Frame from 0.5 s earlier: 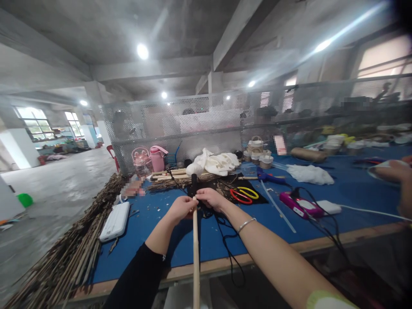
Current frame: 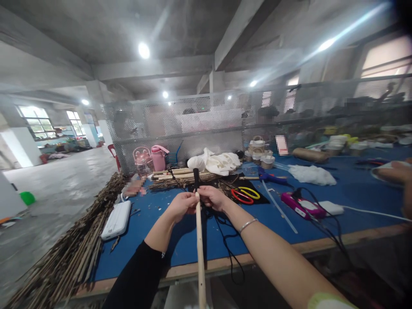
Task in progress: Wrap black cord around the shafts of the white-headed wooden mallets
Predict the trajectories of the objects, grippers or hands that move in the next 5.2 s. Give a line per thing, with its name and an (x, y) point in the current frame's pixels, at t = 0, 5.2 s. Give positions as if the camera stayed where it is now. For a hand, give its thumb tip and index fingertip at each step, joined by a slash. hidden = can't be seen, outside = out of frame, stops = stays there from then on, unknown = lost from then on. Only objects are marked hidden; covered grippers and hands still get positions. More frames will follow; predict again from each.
right hand: (196, 191)/(197, 195) (200, 160)/(198, 160)

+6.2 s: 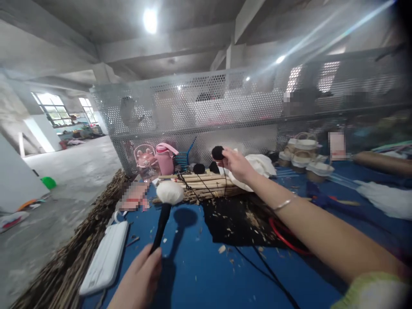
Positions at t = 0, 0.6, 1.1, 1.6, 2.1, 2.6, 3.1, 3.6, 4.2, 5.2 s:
white-headed wooden mallet: hidden (146, 262) outside stops
ball of black cord: (218, 153) (231, 224) (219, 250) (228, 262) (224, 244) (222, 240) (196, 213) (160, 304) (153, 281) (198, 233)
right hand: (222, 152)/(216, 153) (232, 217)/(232, 219) (224, 259)/(220, 252) (236, 246)/(233, 243) (240, 238)/(232, 245) (238, 226)/(231, 230) (292, 277)/(281, 282) (222, 220)/(236, 241) (250, 192)/(252, 202) (222, 271)/(219, 270)

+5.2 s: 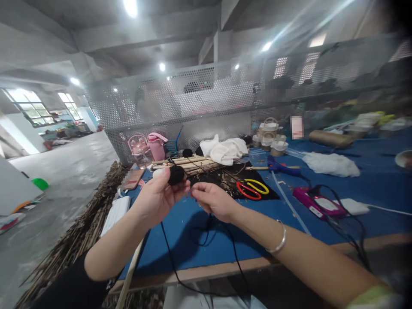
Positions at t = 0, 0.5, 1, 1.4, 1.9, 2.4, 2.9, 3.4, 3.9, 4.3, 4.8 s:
ball of black cord: (176, 175) (175, 180) (187, 179) (200, 203) (202, 200) (184, 180) (200, 192) (200, 195) (191, 271) (190, 272) (184, 255)
left hand: (172, 167)/(180, 170) (180, 179)/(174, 171) (188, 183)/(186, 176) (197, 197)/(197, 187) (203, 201)/(203, 188) (190, 179)/(182, 172) (203, 191)/(200, 184) (208, 194)/(202, 185) (205, 250)/(192, 254) (196, 244)/(195, 241) (192, 238)/(192, 238)
right hand: (190, 193)/(191, 198) (202, 200)/(199, 207) (195, 186)/(196, 193) (202, 179)/(202, 184) (209, 182)/(210, 191) (206, 231)/(207, 239) (214, 191)/(210, 197) (213, 195)/(209, 201) (225, 238)/(219, 225) (214, 231)/(208, 233) (216, 232)/(213, 228)

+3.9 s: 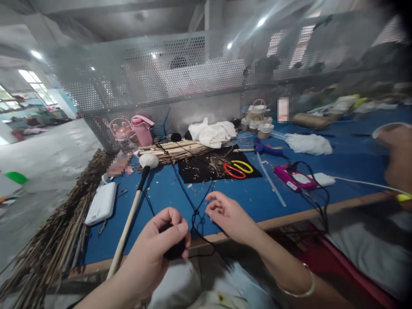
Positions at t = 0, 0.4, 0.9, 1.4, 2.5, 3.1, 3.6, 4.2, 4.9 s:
ball of black cord: (173, 243) (174, 245) (169, 231) (168, 222) (176, 216) (174, 211) (158, 211) (179, 213) (188, 223)
left hand: (188, 223)/(175, 228) (180, 220)/(180, 217) (177, 215)/(178, 215) (179, 209)/(172, 200) (192, 210)/(193, 205) (183, 205)/(184, 208) (159, 192)/(160, 197) (194, 207)/(199, 206) (196, 207)/(198, 214)
right hand: (210, 213)/(205, 202) (199, 208)/(194, 210) (201, 208)/(198, 205) (193, 205)/(193, 190) (194, 206)/(194, 186) (213, 201)/(208, 191) (226, 200)/(224, 190) (215, 207)/(219, 199) (207, 197)/(207, 200)

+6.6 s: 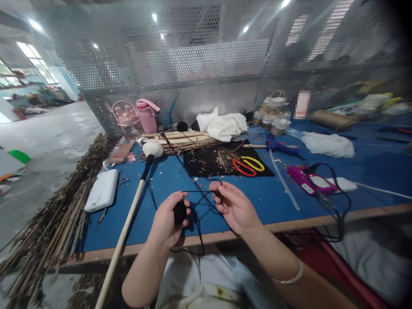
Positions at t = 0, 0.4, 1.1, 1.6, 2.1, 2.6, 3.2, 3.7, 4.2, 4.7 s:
ball of black cord: (180, 212) (179, 200) (177, 186) (184, 203) (210, 207) (204, 205) (197, 217) (188, 236) (150, 241) (192, 269)
left hand: (184, 193)/(185, 194) (182, 196)/(174, 187) (177, 185)/(178, 180) (181, 201)/(185, 189) (220, 211)/(211, 198) (206, 201)/(203, 197) (197, 202)/(203, 205) (199, 225)/(197, 216) (161, 225)/(160, 227) (207, 276)/(205, 262)
right hand: (218, 188)/(214, 189) (226, 186)/(222, 187) (228, 186)/(224, 188) (236, 180)/(234, 181) (233, 188)/(232, 188) (227, 195)/(226, 198) (226, 190)/(226, 191) (228, 187)/(226, 187) (240, 191)/(236, 191) (247, 207)/(245, 182)

